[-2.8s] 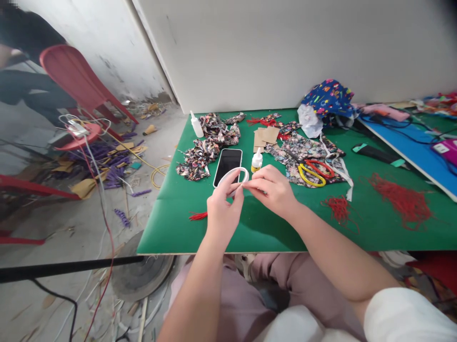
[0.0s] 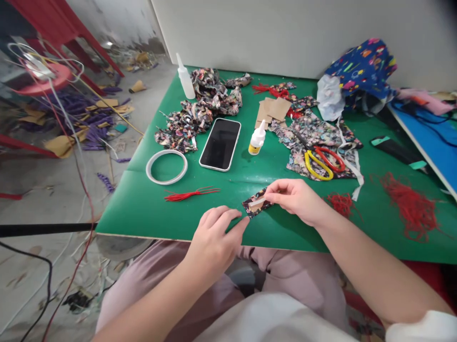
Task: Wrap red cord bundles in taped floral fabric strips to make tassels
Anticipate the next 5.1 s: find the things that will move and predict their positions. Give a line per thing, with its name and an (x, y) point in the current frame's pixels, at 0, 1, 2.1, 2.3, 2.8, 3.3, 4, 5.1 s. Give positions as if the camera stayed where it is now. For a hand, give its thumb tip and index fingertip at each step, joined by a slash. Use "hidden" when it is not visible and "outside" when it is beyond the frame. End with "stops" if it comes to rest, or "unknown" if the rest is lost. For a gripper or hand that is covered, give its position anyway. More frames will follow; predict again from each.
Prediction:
floral fabric strip with cardboard backing: (257, 202) (267, 192) (260, 197) (251, 200) (242, 216) (260, 223) (263, 226) (262, 226)
short piece of white tape: (257, 201) (299, 155) (301, 159) (296, 161) (278, 157) (262, 164) (261, 168) (260, 168)
left hand: (239, 228)/(250, 219) (250, 207)/(258, 195) (245, 203)/(245, 196) (237, 188)/(232, 176) (237, 186)/(234, 181) (255, 190)/(253, 179) (257, 191)/(257, 180) (258, 193)/(258, 183)
right hand: (263, 196)/(265, 198) (309, 160)/(316, 146) (313, 157)/(318, 151) (308, 159)/(312, 157) (285, 174)/(279, 169) (268, 196)/(265, 189) (270, 197)/(264, 197) (270, 198)/(266, 197)

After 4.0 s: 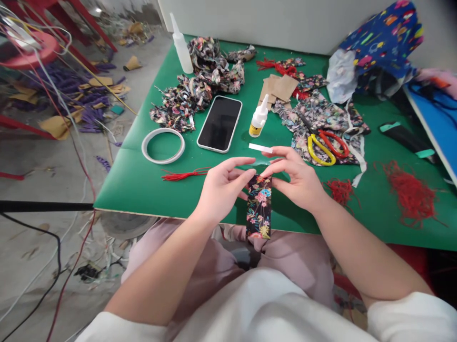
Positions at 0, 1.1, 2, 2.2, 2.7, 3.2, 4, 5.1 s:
floral fabric strip with cardboard backing: (259, 206) (258, 207) (258, 208) (255, 208) (254, 207) (235, 181) (252, 168) (289, 150)
short piece of white tape: (260, 148) (260, 149) (256, 152) (252, 155) (253, 156) (261, 155) hidden hidden
left hand: (255, 171)/(256, 161) (256, 173)/(256, 163) (255, 173)/(255, 165) (255, 174)/(254, 165) (255, 174)/(253, 162) (219, 152)/(214, 141) (238, 146)/(231, 137) (269, 169)/(262, 168)
right hand: (268, 178)/(262, 178) (268, 179)/(264, 178) (266, 182)/(261, 179) (264, 182)/(258, 179) (264, 180)/(258, 177) (267, 167)/(262, 164) (259, 185)/(257, 185) (316, 137)/(300, 149)

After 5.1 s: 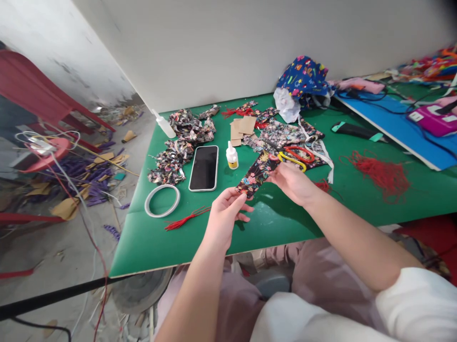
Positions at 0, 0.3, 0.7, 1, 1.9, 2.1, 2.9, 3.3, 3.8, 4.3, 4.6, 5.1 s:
floral fabric strip with cardboard backing: (258, 175) (270, 182) (281, 209) (275, 211) (253, 206) (253, 205) (247, 208) stops
short piece of white tape: hidden (251, 180) (255, 194) (255, 189) (255, 177) (250, 182) (239, 205) (241, 210) stops
left hand: (248, 194)/(245, 194) (252, 197)/(248, 196) (247, 203)/(256, 200) (249, 200)/(256, 193) (246, 198)/(249, 198) (239, 194)/(242, 193) (234, 222)/(236, 221) (228, 219)/(232, 217) (232, 220)/(235, 213) (236, 220)/(239, 213) (233, 220)/(238, 214) (231, 220)/(237, 214)
right hand: (274, 160)/(268, 171) (263, 169)/(259, 179) (259, 197)/(256, 203) (258, 199)/(260, 202) (261, 174)/(259, 165) (258, 180)/(253, 168) (244, 204)/(242, 200) (245, 206)/(243, 202) (246, 205)/(242, 201) (247, 205)/(243, 201) (246, 206)/(245, 204) (248, 205)/(242, 207)

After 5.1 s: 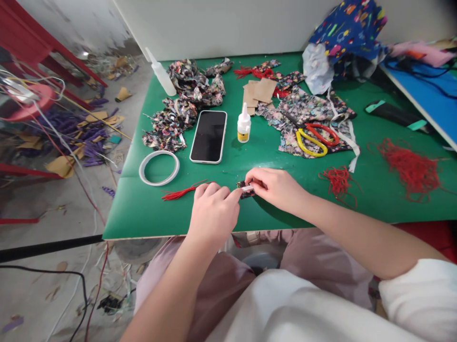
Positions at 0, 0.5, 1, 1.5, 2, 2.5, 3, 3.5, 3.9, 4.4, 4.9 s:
floral fabric strip with cardboard backing: (251, 188) (251, 189) (251, 188) (252, 187) (251, 188) (251, 189) (258, 182) stops
short piece of white tape: (247, 189) (248, 189) (248, 188) (248, 187) (249, 187) (251, 187) (252, 187) (257, 191) (259, 189) (256, 197) (257, 193)
left hand: (235, 198)/(241, 193) (235, 197)/(241, 192) (237, 200)/(246, 191) (239, 197)/(245, 194) (241, 195)/(248, 186) (243, 201)/(248, 189) (251, 204)/(250, 190) (259, 211)/(260, 193) (264, 215)/(261, 194) (256, 218)/(257, 204) (260, 226)/(258, 207)
right hand: (255, 184)/(248, 186) (255, 183)/(247, 185) (254, 184)/(247, 183) (256, 182)/(248, 182) (255, 183)/(247, 183) (253, 184)/(249, 185) (283, 175)/(276, 174) (269, 186)/(256, 183) (268, 182)/(255, 182) (264, 193)/(253, 186) (256, 198)/(254, 197)

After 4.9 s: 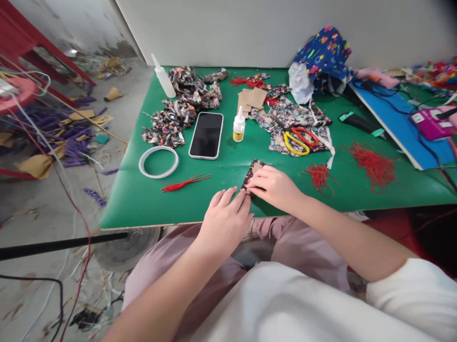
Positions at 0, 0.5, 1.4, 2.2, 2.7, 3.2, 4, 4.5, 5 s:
left hand: (252, 213)/(251, 197) (257, 219)/(254, 200) (257, 220)/(257, 201) (257, 220)/(255, 200) (258, 221)/(257, 204) (259, 221)/(256, 205) (259, 221)/(255, 203) (258, 221)/(256, 201) (255, 221)/(256, 204)

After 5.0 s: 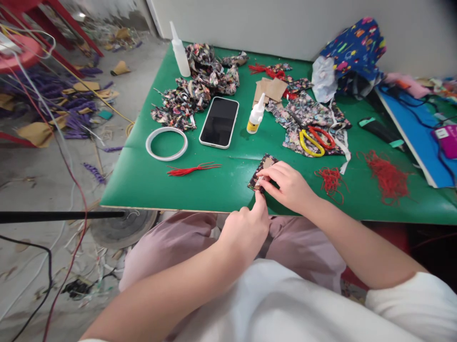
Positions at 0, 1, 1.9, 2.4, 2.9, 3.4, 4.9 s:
floral fabric strip with cardboard backing: (261, 173) (262, 173) (261, 178) (263, 191) stops
left hand: (260, 217)/(262, 200) (260, 218)/(262, 198) (266, 213)/(265, 198) (251, 194)/(252, 183) (259, 202)/(264, 188) (261, 203)/(265, 190) (273, 222)/(275, 216)
right hand: (263, 181)/(258, 179) (261, 187)/(257, 188) (270, 171)/(256, 169) (277, 192)/(273, 190) (261, 172)/(260, 175) (265, 170)/(264, 172) (263, 186)/(265, 192)

